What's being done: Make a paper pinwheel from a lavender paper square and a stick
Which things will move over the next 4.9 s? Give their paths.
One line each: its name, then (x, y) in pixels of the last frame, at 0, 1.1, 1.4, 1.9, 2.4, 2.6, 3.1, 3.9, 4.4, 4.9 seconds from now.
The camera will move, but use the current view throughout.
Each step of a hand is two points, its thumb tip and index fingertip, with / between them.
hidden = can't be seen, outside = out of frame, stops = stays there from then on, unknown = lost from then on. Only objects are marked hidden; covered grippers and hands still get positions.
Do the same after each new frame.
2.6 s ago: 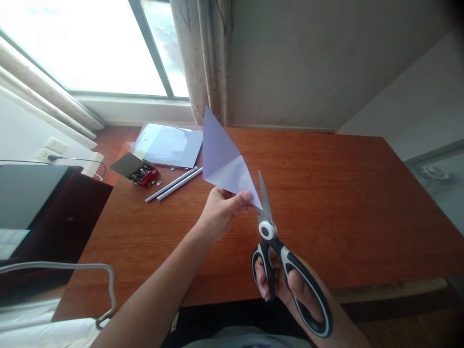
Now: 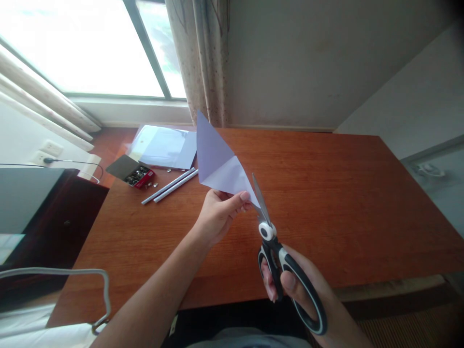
folded lavender paper: (220, 165) (222, 166) (225, 167) (225, 166) (227, 168) stops
left hand: (252, 194)/(246, 193) (254, 197)/(248, 197) (256, 198)/(250, 200) (256, 198)/(250, 197) (258, 200)/(253, 198) (258, 200)/(254, 200) (258, 200)/(253, 199) (259, 202)/(254, 203) stops
right hand: (284, 273)/(267, 273) (291, 269)/(272, 273) (285, 265)/(270, 273) (282, 269)/(268, 273) (285, 262)/(270, 271) (282, 260)/(268, 269) (280, 266)/(268, 268) (282, 257)/(270, 266) stops

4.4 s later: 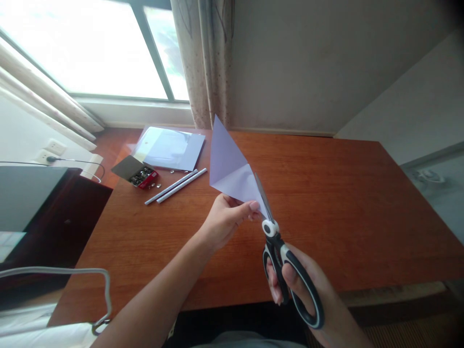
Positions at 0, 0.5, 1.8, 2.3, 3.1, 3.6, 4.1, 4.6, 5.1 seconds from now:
folded lavender paper: (233, 170) (233, 171) (239, 174) (239, 173) (240, 174) (234, 175) (237, 178) (240, 181) (241, 181)
left hand: (261, 204)/(257, 206) (262, 206)/(255, 207) (265, 209)/(260, 213) (265, 210)/(259, 212) (265, 214)/(260, 215) (246, 189)/(245, 186) (249, 194)/(247, 190) stops
right hand: (283, 264)/(271, 270) (285, 263)/(271, 269) (289, 256)/(270, 273) (288, 260)/(269, 272) (288, 262)/(267, 269) (294, 269)/(269, 273) (303, 270)/(265, 260) (295, 262)/(264, 261) (291, 263)/(265, 264)

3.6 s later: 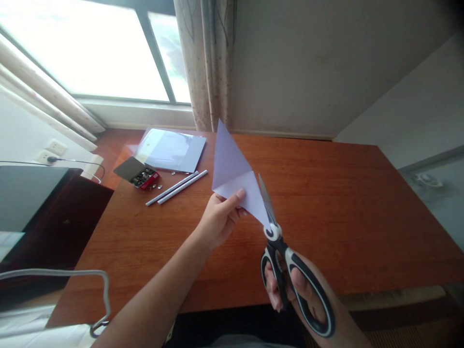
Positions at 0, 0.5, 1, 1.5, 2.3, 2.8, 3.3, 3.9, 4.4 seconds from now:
folded lavender paper: (235, 177) (237, 180) (240, 183) (241, 183) (242, 184) (243, 185) (242, 184) (239, 178) (242, 180)
black and white scissors: (278, 246) (281, 243) (280, 240) (278, 240) (280, 242) (279, 240) (276, 241) (289, 258) (310, 242)
left hand: (246, 191)/(245, 188) (249, 195)/(247, 192) (251, 197)/(250, 194) (251, 196)/(251, 192) (252, 197)/(251, 190) (253, 199)/(252, 189) (254, 199)/(252, 191) (244, 189)/(241, 185) (243, 191)/(243, 187)
right hand: (293, 270)/(268, 274) (301, 271)/(264, 262) (294, 263)/(264, 262) (290, 265)/(264, 266) (291, 267)/(265, 267) (287, 265)/(264, 264) (284, 270)/(264, 269) (306, 293)/(275, 276) (322, 267)/(296, 264)

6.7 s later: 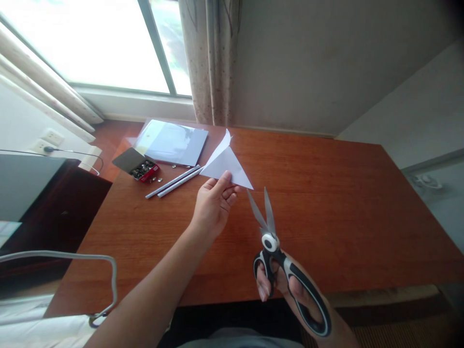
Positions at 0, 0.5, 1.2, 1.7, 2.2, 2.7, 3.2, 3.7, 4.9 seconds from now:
folded lavender paper: (225, 164) (227, 165) (226, 166) (225, 166) (235, 170) (226, 162) (220, 161) (227, 165) (229, 172)
black and white scissors: (275, 253) (272, 253) (271, 250) (270, 249) (270, 248) (270, 246) (265, 249) (271, 244) (273, 240)
left hand: (233, 172)/(227, 182) (234, 173)/(228, 183) (234, 172)/(229, 184) (234, 172)/(229, 184) (242, 177)/(235, 186) (236, 175)/(229, 181) (232, 173)/(227, 177) (235, 175)/(230, 181) (243, 181)/(238, 187)

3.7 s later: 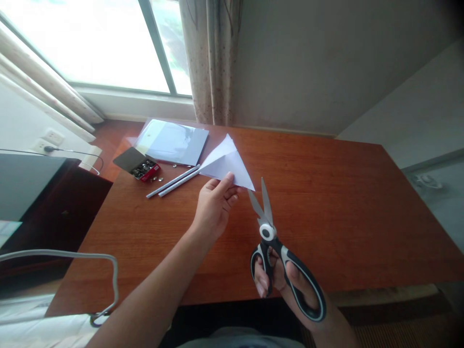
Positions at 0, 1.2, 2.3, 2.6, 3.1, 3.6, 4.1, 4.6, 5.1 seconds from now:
folded lavender paper: (228, 164) (230, 171) (234, 174) (235, 174) (234, 174) (234, 173) (238, 176) stops
black and white scissors: (273, 244) (274, 239) (277, 238) (276, 237) (275, 239) (275, 240) (276, 235) (274, 237) (274, 239)
left hand: (236, 174)/(231, 180) (244, 180)/(239, 187) (250, 185)/(246, 184) (251, 185)/(246, 185) (252, 186)/(246, 184) (251, 186)/(246, 186) (255, 190)/(249, 190) (255, 189)/(249, 190) (254, 190)/(249, 194)
right hand: (288, 259)/(260, 264) (289, 258)/(265, 264) (290, 253)/(270, 268) (288, 253)/(270, 269) (286, 259)/(271, 269) (282, 259)/(271, 271) (290, 251)/(269, 265) (285, 254)/(271, 271) (283, 262)/(269, 270)

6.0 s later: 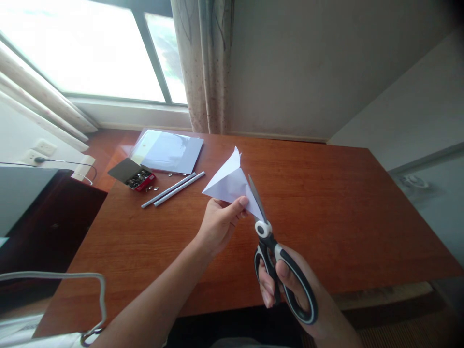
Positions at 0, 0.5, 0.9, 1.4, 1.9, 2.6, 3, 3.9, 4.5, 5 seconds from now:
black and white scissors: (268, 242) (268, 239) (267, 237) (265, 240) (265, 241) (270, 258) (285, 225) (267, 199) stops
left hand: (248, 198)/(243, 205) (250, 198)/(245, 202) (250, 198)/(245, 202) (249, 200)/(245, 204) (249, 200)/(245, 205) (242, 193)/(240, 193) (240, 191)/(239, 189) (246, 198)/(246, 197) stops
right hand: (277, 261)/(264, 272) (277, 259)/(264, 270) (277, 255)/(262, 268) (273, 262)/(262, 273) (272, 263)/(263, 274) (277, 286)/(265, 286) (279, 238)/(285, 236) (274, 210)/(275, 207) (274, 212)/(274, 210) (273, 214)/(274, 212)

